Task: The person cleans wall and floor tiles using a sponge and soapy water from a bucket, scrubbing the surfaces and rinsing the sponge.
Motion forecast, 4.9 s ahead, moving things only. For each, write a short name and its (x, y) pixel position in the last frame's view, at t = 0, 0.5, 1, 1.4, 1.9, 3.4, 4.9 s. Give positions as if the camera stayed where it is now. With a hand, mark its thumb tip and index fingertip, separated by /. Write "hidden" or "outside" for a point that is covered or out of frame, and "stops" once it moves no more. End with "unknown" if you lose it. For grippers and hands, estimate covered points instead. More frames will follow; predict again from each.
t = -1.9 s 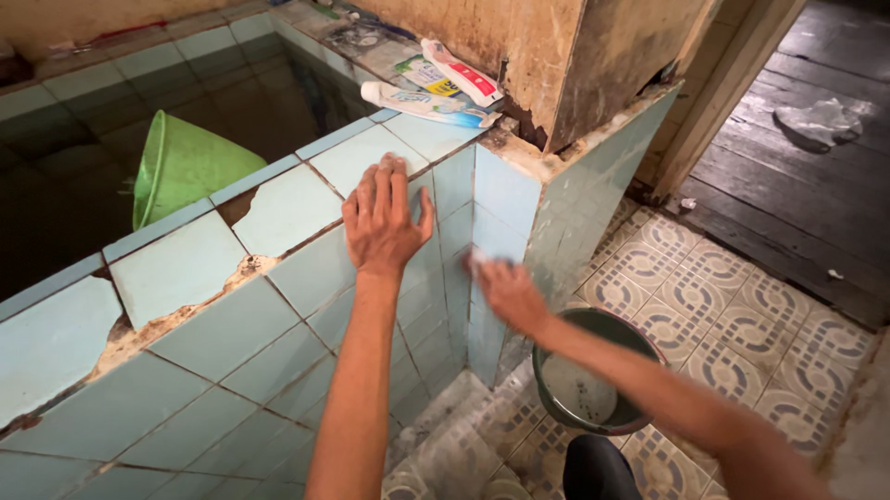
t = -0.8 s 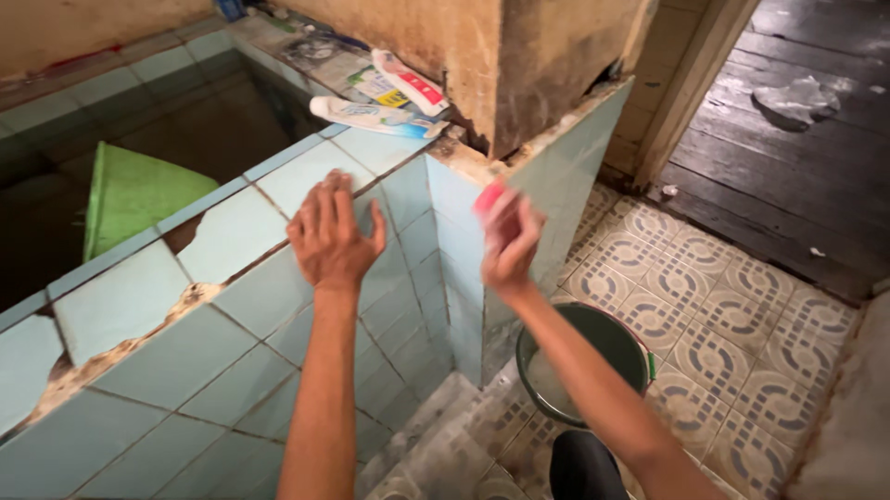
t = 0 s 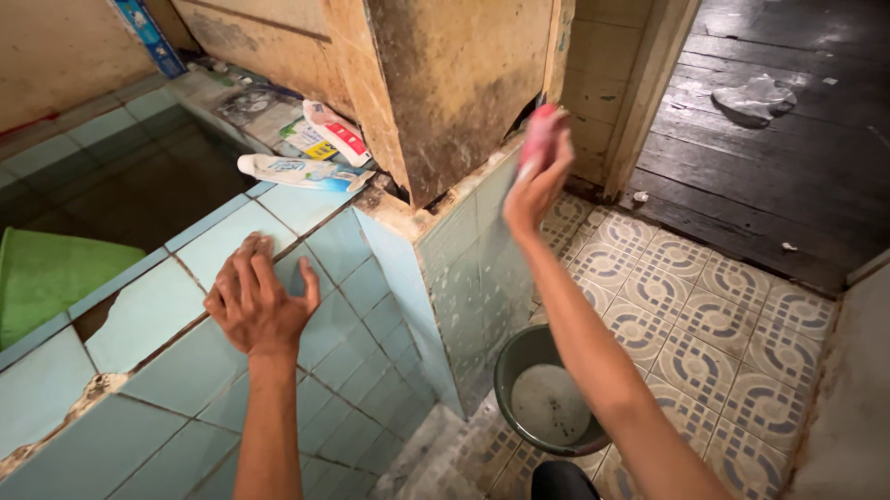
red scrubbing sponge: (540, 139) (435, 258) (453, 265) (523, 190) (418, 310) (436, 360) (375, 273)
left hand: (297, 256)/(266, 245) (299, 256)/(265, 244) (300, 257)/(266, 244) (303, 258)/(268, 244) (309, 260)/(267, 243) (311, 268)/(269, 248) (314, 267)/(271, 245)
right hand: (538, 151)/(566, 131) (436, 268)/(457, 244) (455, 277)/(478, 253) (513, 206)/(540, 187) (428, 312)/(426, 298) (468, 359)/(439, 357) (398, 299)/(376, 271)

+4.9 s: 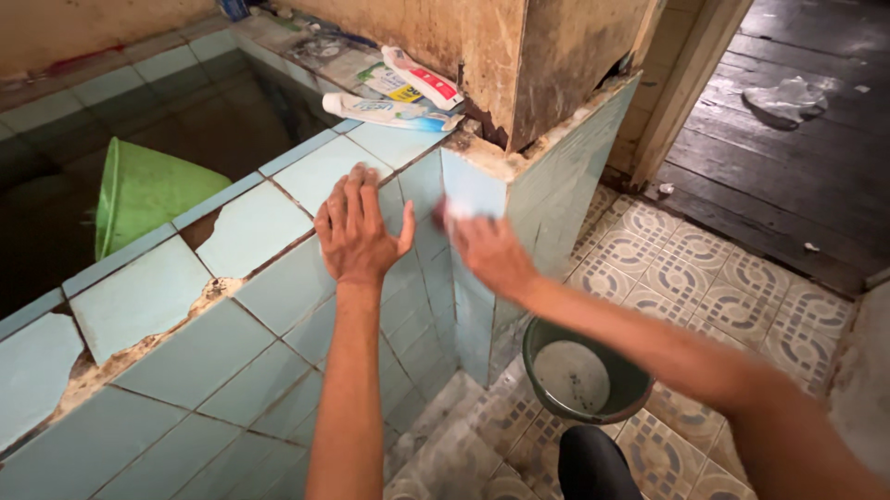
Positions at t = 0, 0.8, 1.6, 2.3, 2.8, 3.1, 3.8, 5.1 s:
red scrubbing sponge: (451, 215) (444, 166) (537, 308) (609, 351) (596, 368) (589, 369) (572, 348) (459, 179)
left hand: (405, 199)/(369, 173) (399, 198)/(365, 173) (391, 199)/(354, 176) (557, 374)/(527, 329) (559, 384)/(532, 337) (565, 380)/(534, 335) (564, 353)/(530, 334) (466, 198)/(438, 173)
right hand: (469, 243)/(453, 213) (462, 199)/(448, 165) (541, 325)/(552, 296) (604, 359)/(619, 349) (594, 379)/(592, 361) (591, 372)/(587, 361) (563, 356)/(580, 345) (493, 205)/(499, 175)

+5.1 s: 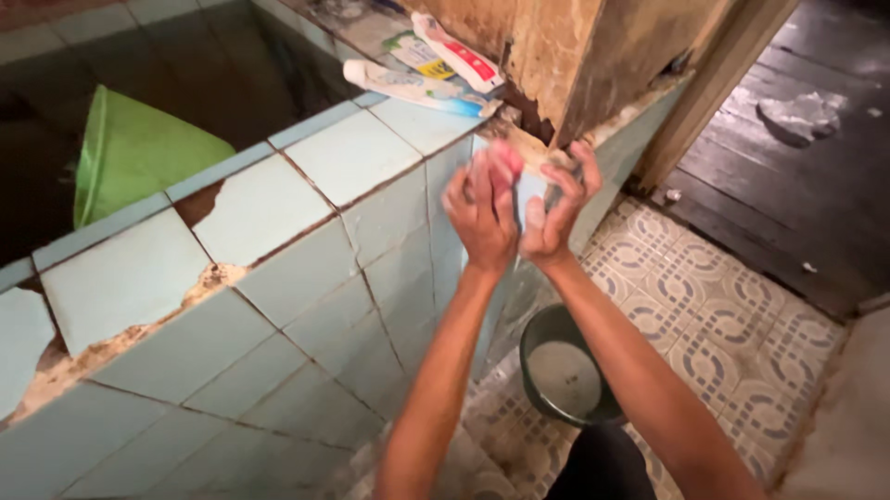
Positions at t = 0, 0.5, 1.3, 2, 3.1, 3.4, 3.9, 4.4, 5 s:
red scrubbing sponge: (501, 165) (506, 136) (471, 205) (472, 205) (472, 218) (483, 122) (471, 234) (474, 240) (486, 163)
left hand: (504, 187)/(478, 156) (510, 173)/(484, 138) (475, 219)/(457, 197) (479, 221)/(475, 200) (479, 225)/(463, 210) (491, 149)/(475, 130) (479, 263)/(457, 240) (487, 256)/(456, 231) (495, 197)/(466, 163)

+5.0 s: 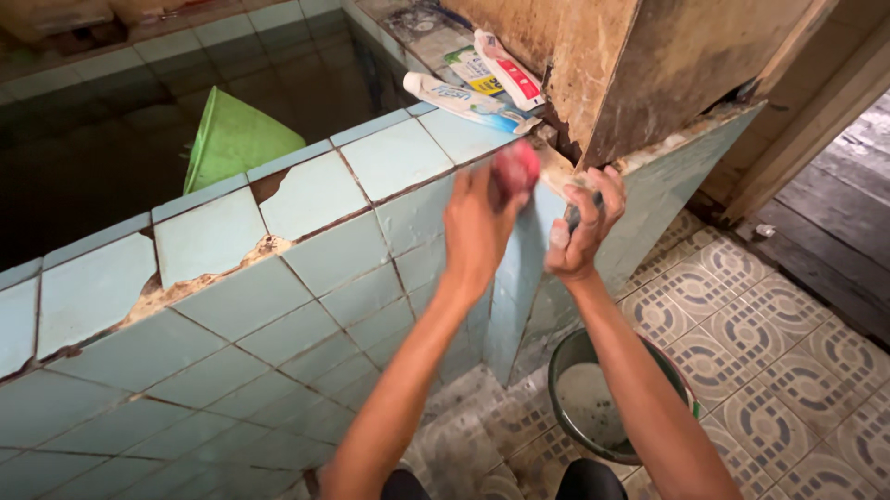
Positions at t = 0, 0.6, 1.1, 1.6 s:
red scrubbing sponge: (515, 169) (512, 185) (501, 267) (507, 246)
left hand: (520, 202)/(495, 167) (519, 210)/(494, 179) (513, 277)/(491, 255) (525, 258)/(495, 231)

